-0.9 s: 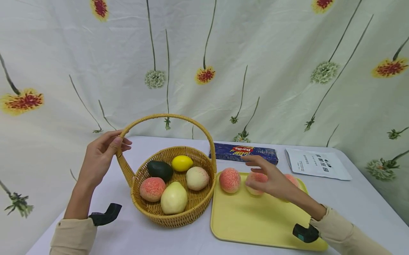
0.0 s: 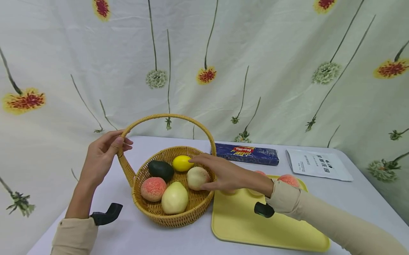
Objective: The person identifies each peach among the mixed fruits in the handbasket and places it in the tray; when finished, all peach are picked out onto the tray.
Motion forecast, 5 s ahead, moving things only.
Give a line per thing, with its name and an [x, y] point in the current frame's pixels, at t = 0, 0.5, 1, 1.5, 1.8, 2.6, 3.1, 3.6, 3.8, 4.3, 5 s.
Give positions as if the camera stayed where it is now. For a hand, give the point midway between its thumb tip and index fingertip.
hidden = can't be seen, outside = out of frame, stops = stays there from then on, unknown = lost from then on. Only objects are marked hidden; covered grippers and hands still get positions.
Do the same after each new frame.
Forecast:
pale pink-speckled peach: [198, 178] [198, 178] [197, 178] [197, 178] [196, 179] [193, 178] [193, 179] [203, 179] [207, 177] [219, 186] [236, 195]
right hand: [187, 173] [181, 171] [178, 174] [180, 177] [183, 180] [182, 180] [181, 179] [190, 175] [195, 174] [206, 182] [225, 192]

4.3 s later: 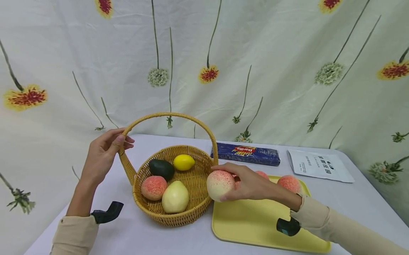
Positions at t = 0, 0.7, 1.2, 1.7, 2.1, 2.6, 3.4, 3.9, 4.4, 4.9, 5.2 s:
pale pink-speckled peach: [220, 186] [237, 195] [239, 201] [236, 205] [234, 207] [233, 209] [233, 210] stops
right hand: [207, 182] [226, 192] [229, 198] [226, 203] [224, 204] [224, 207] stops

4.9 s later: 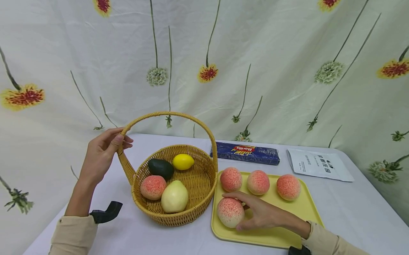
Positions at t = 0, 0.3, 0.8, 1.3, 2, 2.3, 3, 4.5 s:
right hand: [221, 210] [221, 208] [219, 203] [214, 194] [204, 190] [198, 191] [186, 188] [162, 185]

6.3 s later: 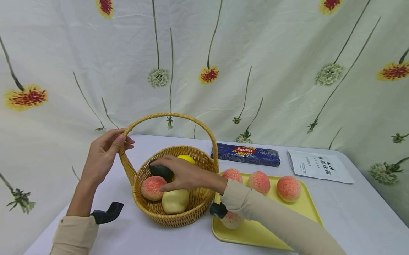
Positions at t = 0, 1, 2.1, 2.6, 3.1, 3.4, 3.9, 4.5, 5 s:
right hand: [147, 176] [146, 181] [141, 177] [142, 176] [143, 178] [143, 181] [145, 186] [150, 187] [150, 187]

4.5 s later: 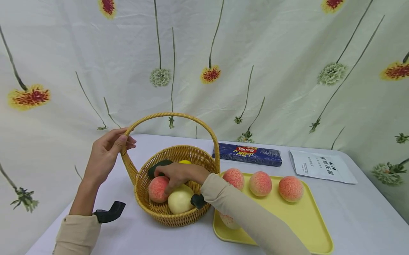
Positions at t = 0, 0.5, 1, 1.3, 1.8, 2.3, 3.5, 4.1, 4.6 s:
rosy pink peach: [160, 189] [161, 189] [159, 180] [160, 177] [166, 172] [174, 173] [191, 188] [196, 191] [199, 190]
right hand: [152, 186] [152, 186] [149, 180] [149, 177] [154, 171] [163, 172] [180, 183] [184, 187] [189, 184]

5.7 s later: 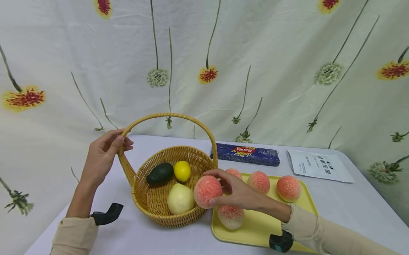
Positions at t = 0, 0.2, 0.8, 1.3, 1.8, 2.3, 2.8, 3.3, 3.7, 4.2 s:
rosy pink peach: [208, 192] [211, 191] [224, 191] [231, 192] [237, 194] [248, 193] [257, 195] [262, 200] [264, 205] [264, 210]
right hand: [198, 186] [201, 185] [214, 185] [221, 186] [228, 188] [239, 187] [248, 188] [252, 193] [254, 198] [254, 202]

